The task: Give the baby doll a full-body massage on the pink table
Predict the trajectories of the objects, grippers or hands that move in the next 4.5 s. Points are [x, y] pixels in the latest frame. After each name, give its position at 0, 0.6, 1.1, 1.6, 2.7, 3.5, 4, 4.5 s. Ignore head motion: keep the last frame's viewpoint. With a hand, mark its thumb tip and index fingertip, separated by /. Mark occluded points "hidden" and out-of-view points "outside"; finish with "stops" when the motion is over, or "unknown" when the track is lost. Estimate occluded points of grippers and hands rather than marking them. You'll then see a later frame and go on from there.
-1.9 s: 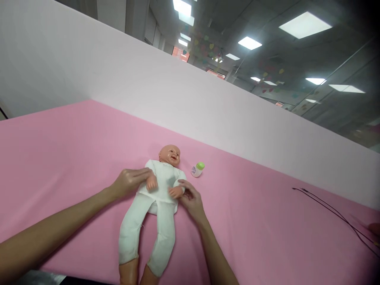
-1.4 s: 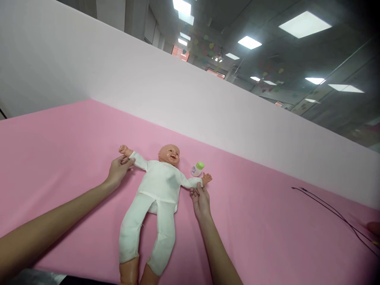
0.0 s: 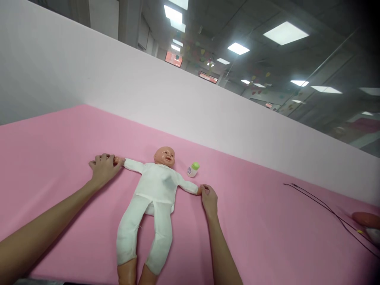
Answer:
left hand: [121, 160]/[116, 159] [192, 153]/[195, 163] unknown
right hand: [202, 185]/[202, 185] [192, 173]/[199, 161] unknown

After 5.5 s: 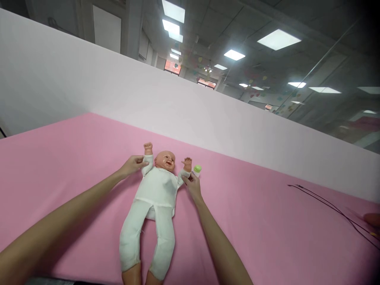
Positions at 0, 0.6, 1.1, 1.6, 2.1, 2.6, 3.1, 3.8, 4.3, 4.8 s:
left hand: [149, 164]/[147, 166] [137, 180]/[138, 179] [151, 160]/[148, 165] [139, 172]/[141, 169] [148, 164]/[148, 162] [147, 171]/[148, 167] [146, 168]/[147, 161] [138, 182]/[140, 181] [125, 161]/[117, 154] [123, 164]/[117, 157]
right hand: [181, 176]/[182, 177] [183, 190]/[184, 186] [180, 173]/[182, 178] [182, 184]/[183, 180] [182, 178]/[181, 179] [182, 185]/[181, 181] [181, 179]/[180, 178] [181, 192]/[179, 190] [201, 181]/[200, 182] [203, 186]/[204, 187]

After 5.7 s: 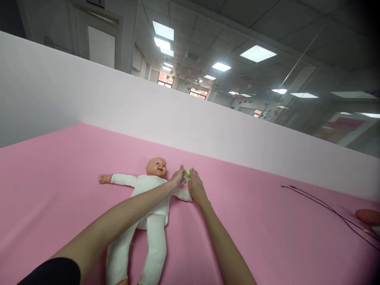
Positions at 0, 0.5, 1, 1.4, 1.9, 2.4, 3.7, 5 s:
left hand: [185, 163]/[190, 172] [159, 164]/[174, 166] [145, 171]/[163, 167] [147, 199]/[156, 184] [154, 191]/[151, 177] [144, 225]/[149, 197] [150, 190]/[145, 177] [157, 197]/[155, 182]
right hand: [189, 181]/[188, 170] [161, 180]/[169, 164] [133, 203]/[152, 174] [153, 197]/[156, 180] [152, 192]/[154, 180] [152, 210]/[155, 193] [158, 190]/[165, 181] [151, 196]/[152, 184]

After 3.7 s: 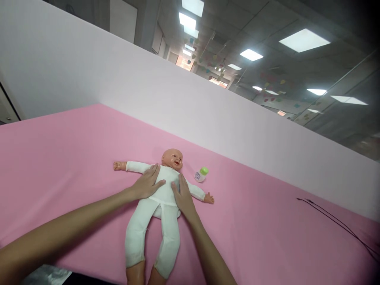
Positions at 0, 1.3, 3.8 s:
left hand: [166, 181]/[160, 167] [172, 189]/[170, 174] [122, 224]/[129, 218]
right hand: [172, 182]/[179, 174] [166, 188]/[167, 175] [197, 178]/[196, 179]

